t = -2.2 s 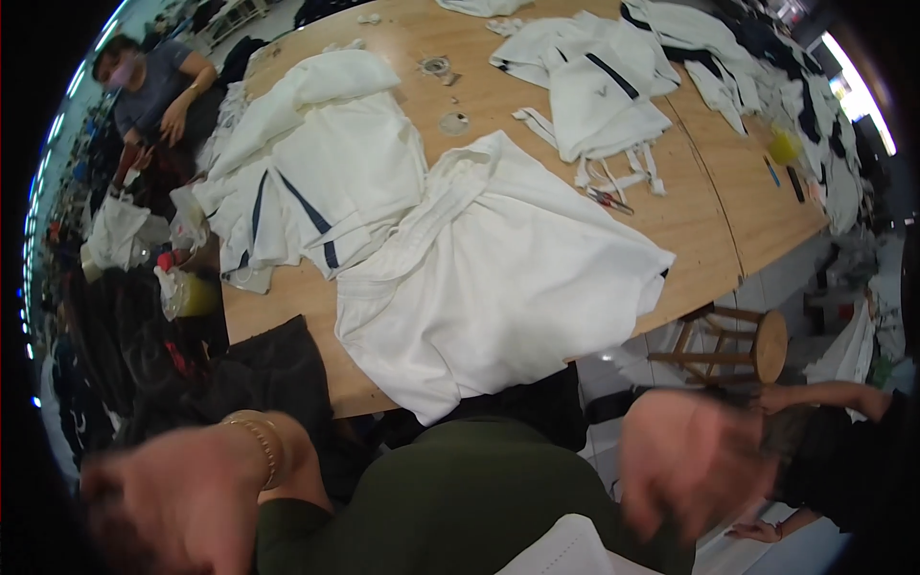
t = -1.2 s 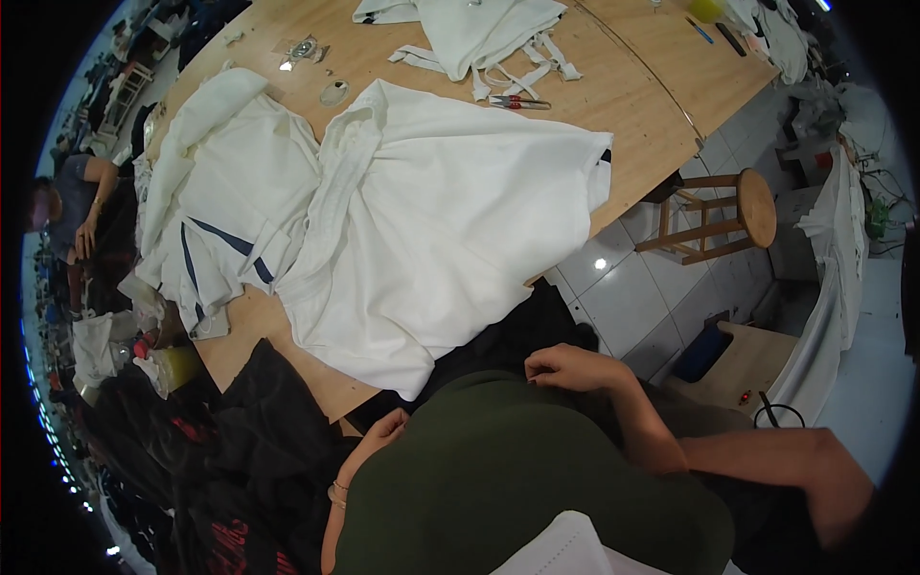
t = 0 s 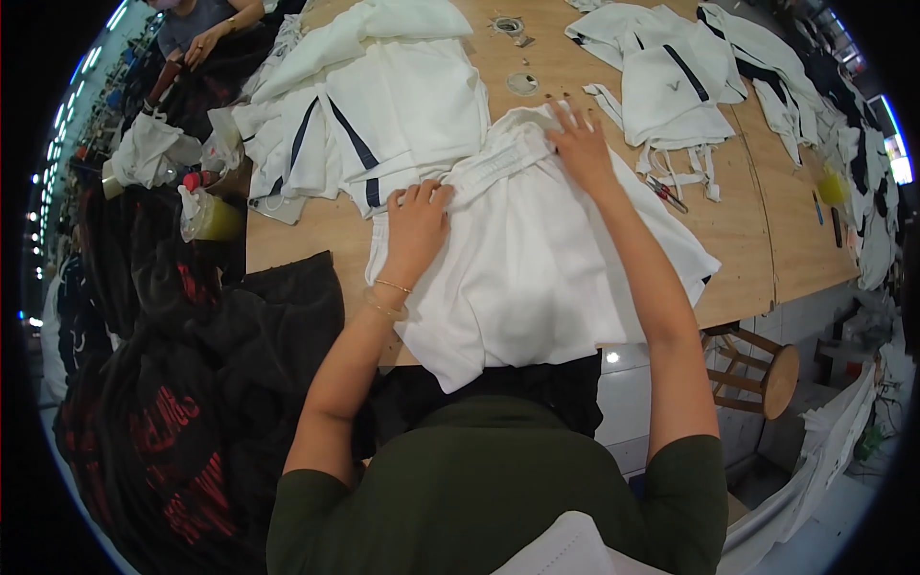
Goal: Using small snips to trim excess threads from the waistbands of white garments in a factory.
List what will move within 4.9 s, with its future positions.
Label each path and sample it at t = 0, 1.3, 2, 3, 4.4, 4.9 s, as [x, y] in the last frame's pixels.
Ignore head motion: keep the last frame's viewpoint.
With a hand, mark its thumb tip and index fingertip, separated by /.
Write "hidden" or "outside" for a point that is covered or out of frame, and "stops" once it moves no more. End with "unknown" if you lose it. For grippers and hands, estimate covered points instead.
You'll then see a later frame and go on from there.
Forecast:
white shorts with elastic waistband: [525, 252] [535, 297] [536, 291] [524, 254] [539, 278] [529, 274]
small red thread snips: [666, 194] [666, 194] [666, 194] hidden [658, 187] [565, 199]
left hand: [440, 212]/[443, 189] [418, 236]/[432, 227] [420, 230]/[430, 223] [386, 172]/[415, 142] [501, 222]/[501, 217] [504, 243]/[503, 229]
right hand: [565, 141]/[553, 128] [550, 220]/[553, 214] [603, 211]/[599, 204] [627, 173]/[611, 154] [652, 202]/[656, 198] [555, 204]/[553, 209]

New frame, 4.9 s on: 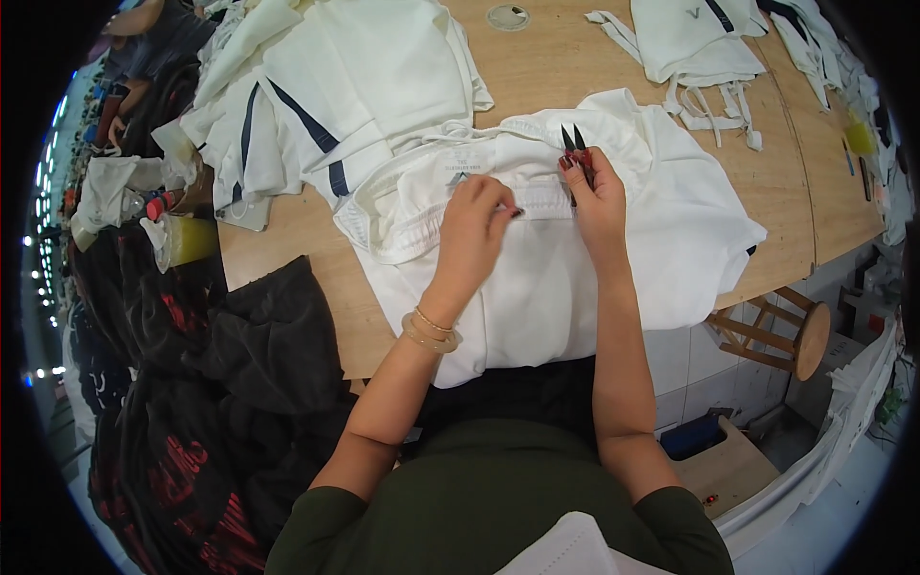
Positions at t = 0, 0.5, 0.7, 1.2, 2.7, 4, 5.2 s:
small red thread snips: [578, 154] [580, 158] [581, 156] [581, 159] [562, 211] [563, 218] [586, 103]
left hand: [508, 216]/[505, 200] [510, 214]/[512, 208] [479, 192]/[477, 183] [483, 205]/[480, 203] [514, 229]/[513, 197] [510, 233]/[511, 202] [524, 218]/[525, 211]
right hand: [566, 163]/[565, 169] [570, 171]/[566, 174] [569, 171]/[565, 173] [567, 168]/[568, 170] [556, 212]/[580, 215] [557, 219]/[582, 223] [583, 110]/[586, 105]

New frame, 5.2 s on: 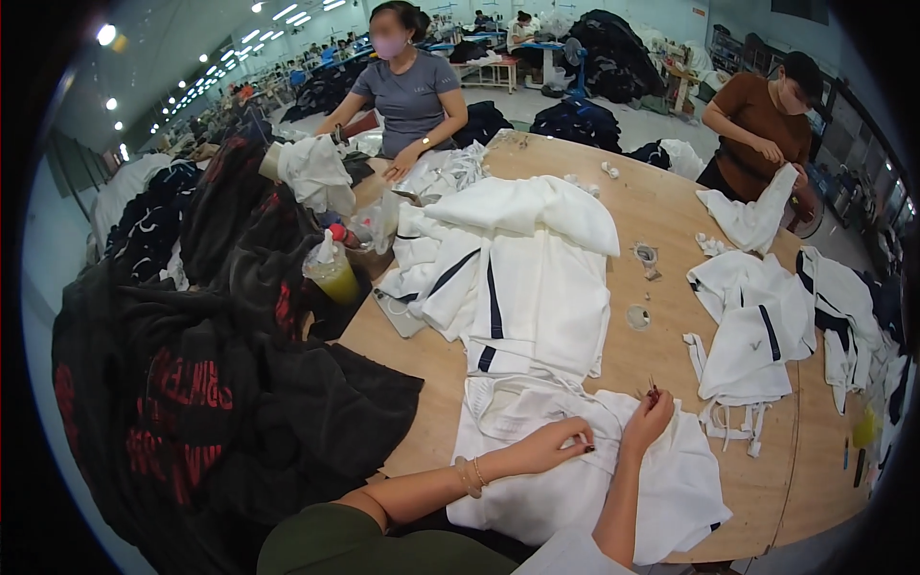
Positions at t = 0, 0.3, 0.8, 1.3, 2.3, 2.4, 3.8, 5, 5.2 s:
small red thread snips: [653, 394] [658, 396] [651, 396] [652, 394] [653, 388] [646, 383] [640, 377] stops
left hand: [582, 447]/[584, 444] [546, 500]/[621, 548] outside [328, 453]/[525, 493] unknown
right hand: [648, 397]/[652, 395] [653, 399]/[658, 397] [649, 395]/[653, 393] [648, 394]/[652, 392] [650, 396]/[659, 387] [652, 395]/[664, 380] [518, 320]/[526, 292] [587, 324]/[608, 295] [641, 325]/[682, 281]

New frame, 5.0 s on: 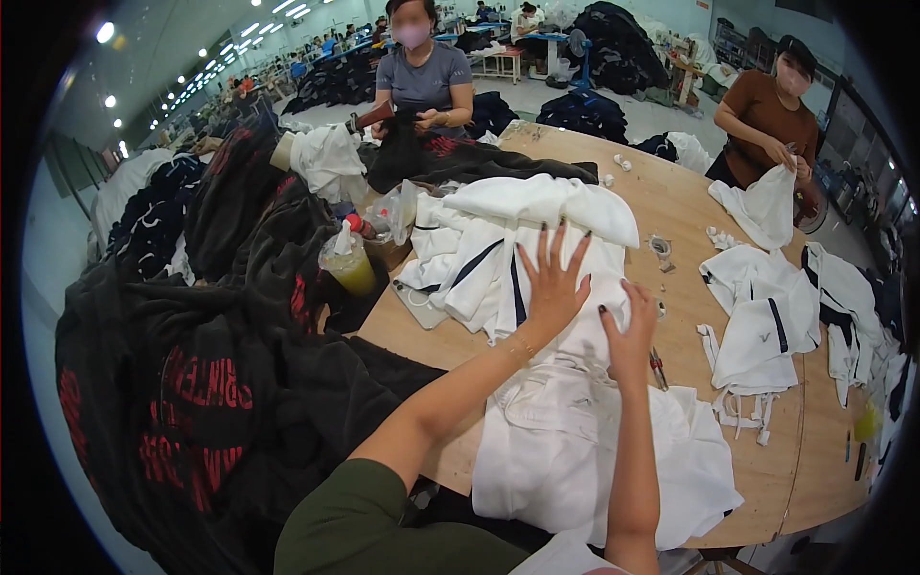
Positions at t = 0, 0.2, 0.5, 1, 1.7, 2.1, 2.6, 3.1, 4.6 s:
left hand: [585, 278]/[584, 235] [518, 235]/[467, 186] [527, 283]/[521, 260] [551, 337]/[540, 277] [614, 388]/[619, 380] [603, 371]/[609, 341] [627, 371]/[635, 364] [684, 300]/[686, 301] [597, 405]/[610, 374]
right hand: [604, 314]/[624, 286] [660, 315]/[698, 272] [637, 343]/[669, 302] [613, 386]/[604, 343] [651, 379]/[626, 345] [692, 378]/[655, 336] [720, 365]/[684, 318] [763, 323]/[728, 269] [642, 368]/[655, 363]

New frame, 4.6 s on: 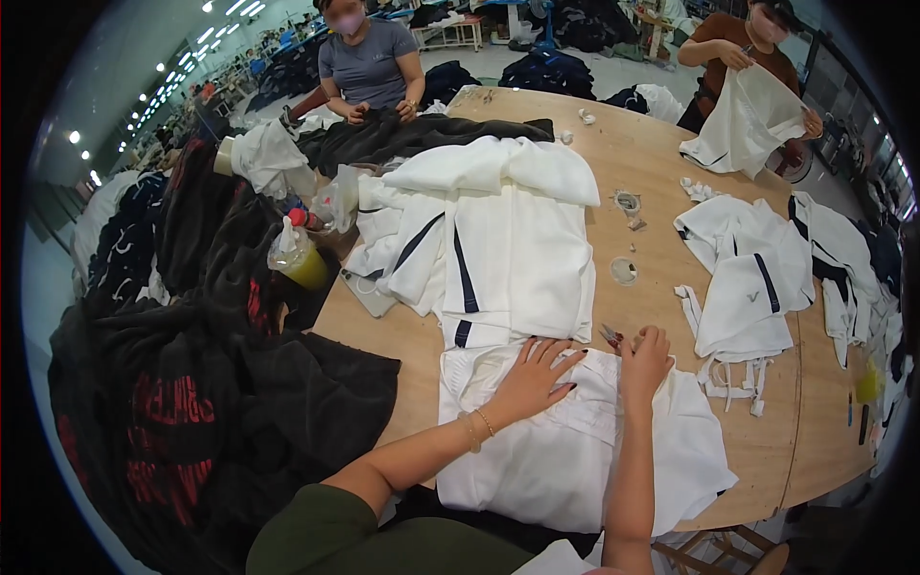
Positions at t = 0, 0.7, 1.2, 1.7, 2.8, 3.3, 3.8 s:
small red thread snips: [617, 339] [701, 373] [702, 402] [704, 411] [688, 311] [603, 267] [615, 265]
left hand: [572, 385]/[583, 350] [540, 214]/[551, 195] [499, 108]/[502, 70] [523, 211]/[511, 179] [566, 239]/[584, 193] [587, 267]/[609, 220] [576, 283]/[589, 242]
right hand: [621, 341]/[635, 335] [699, 369]/[705, 367] [698, 409]/[704, 405] [700, 412]/[705, 410] [681, 324]/[683, 310] [599, 277]/[596, 247] [604, 274]/[600, 254]

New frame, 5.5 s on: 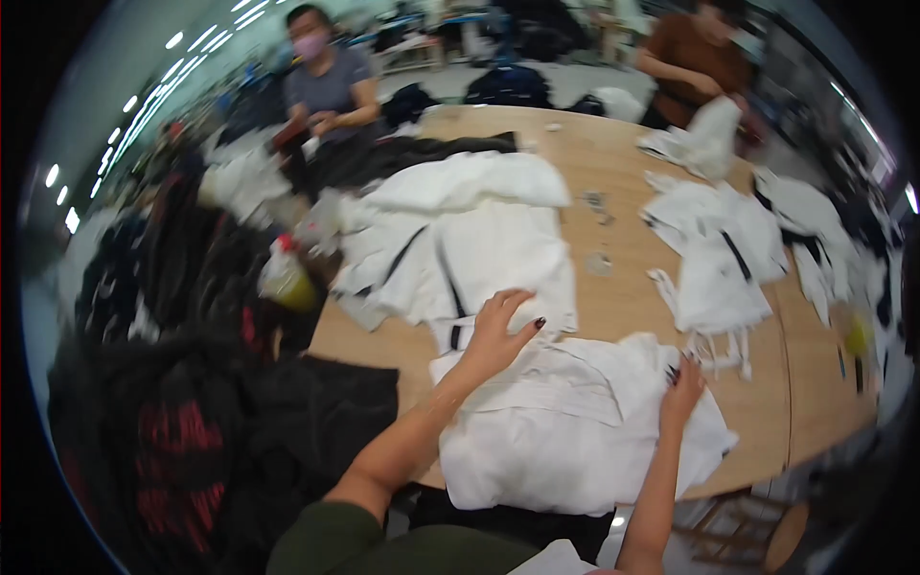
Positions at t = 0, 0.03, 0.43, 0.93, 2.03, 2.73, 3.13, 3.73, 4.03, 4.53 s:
small red thread snips: [673, 374] [675, 374] [661, 370] [650, 360] [672, 370] [676, 370] [675, 372] [685, 367] [599, 271] [566, 308]
left hand: [539, 333]/[540, 308] [553, 338]/[559, 318] [632, 556]/[634, 568] [541, 420]/[552, 394] [555, 390]/[563, 367] outside/[504, 554] [578, 390]/[582, 357] [573, 374]/[580, 337] [409, 192]/[482, 157] [370, 200]/[434, 163]
right hand: [679, 377]/[684, 354] [680, 376]/[684, 354] [667, 375]/[675, 354] [656, 365]/[664, 343] [672, 374]/[679, 351] [676, 373]/[682, 349] [676, 376]/[682, 352] [684, 370]/[688, 349] [593, 274]/[583, 252] [563, 309]/[564, 306]

